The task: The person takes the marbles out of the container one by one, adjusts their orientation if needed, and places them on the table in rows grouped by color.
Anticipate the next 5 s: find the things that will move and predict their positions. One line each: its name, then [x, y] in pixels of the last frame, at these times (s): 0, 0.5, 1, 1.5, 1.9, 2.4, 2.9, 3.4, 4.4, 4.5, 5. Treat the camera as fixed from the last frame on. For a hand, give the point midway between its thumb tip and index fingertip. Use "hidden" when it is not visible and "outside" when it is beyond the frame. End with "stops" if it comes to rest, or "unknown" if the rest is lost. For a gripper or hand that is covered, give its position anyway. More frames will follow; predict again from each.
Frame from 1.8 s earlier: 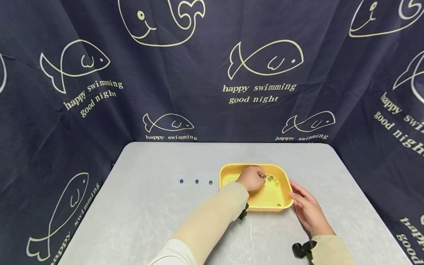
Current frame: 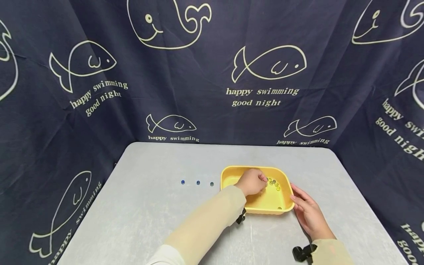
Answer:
blue glass marble: [268, 180] [261, 182] [247, 183] [222, 181] [202, 178] [181, 175] [172, 173] [170, 177] stops
left hand: [270, 185] [267, 184] [251, 184] [225, 182] [206, 179] [184, 176] [176, 173] [173, 178] stops

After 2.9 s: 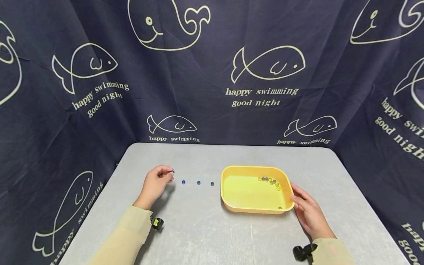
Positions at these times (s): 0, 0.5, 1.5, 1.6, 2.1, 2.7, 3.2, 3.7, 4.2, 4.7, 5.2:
left hand: [176, 173] [174, 178] [172, 180] [172, 180] [173, 181] [174, 181] [175, 181] [174, 180] [195, 177] [238, 184] [266, 188]

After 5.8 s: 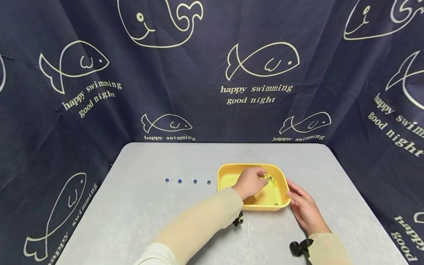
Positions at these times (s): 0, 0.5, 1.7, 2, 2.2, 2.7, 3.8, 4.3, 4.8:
blue glass marble: [259, 176] [259, 176] [259, 176] hidden hidden hidden [260, 178] [243, 180] [215, 182]
left hand: [272, 178] [268, 177] [265, 179] [264, 181] [263, 182] [267, 181] [265, 180] [249, 182] [220, 184]

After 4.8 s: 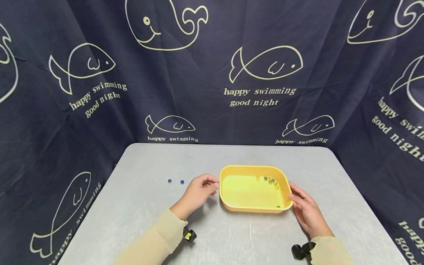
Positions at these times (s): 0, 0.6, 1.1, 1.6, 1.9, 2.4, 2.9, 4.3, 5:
blue glass marble: [217, 183] [185, 180] [164, 173] [158, 174] [157, 177] [157, 179] [158, 179] [158, 179] hidden
left hand: [222, 185] [189, 181] [168, 172] [161, 175] [160, 178] [160, 180] [161, 180] [161, 180] [165, 175]

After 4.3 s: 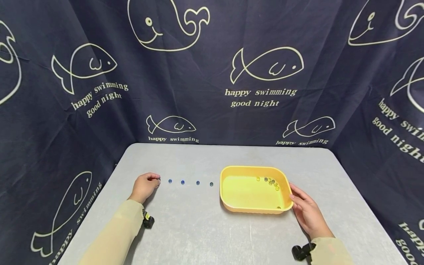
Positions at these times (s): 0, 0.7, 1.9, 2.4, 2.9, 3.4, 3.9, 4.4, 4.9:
left hand: [162, 180] [166, 175] [245, 195] [264, 197] [274, 188] [271, 176] [274, 179] stops

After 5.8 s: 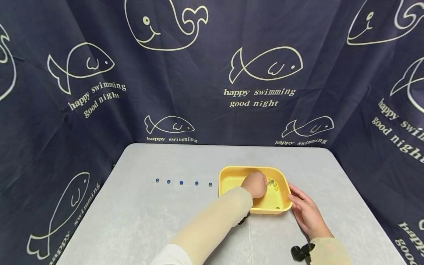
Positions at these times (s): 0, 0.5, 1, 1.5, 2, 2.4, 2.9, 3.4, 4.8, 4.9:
blue glass marble: [268, 184] [269, 187] [254, 188] [226, 186] [193, 182] [168, 177] [150, 175] [147, 176] stops
left hand: [270, 187] [272, 190] [259, 190] [231, 188] [197, 183] [170, 179] [153, 175] [150, 178] stops

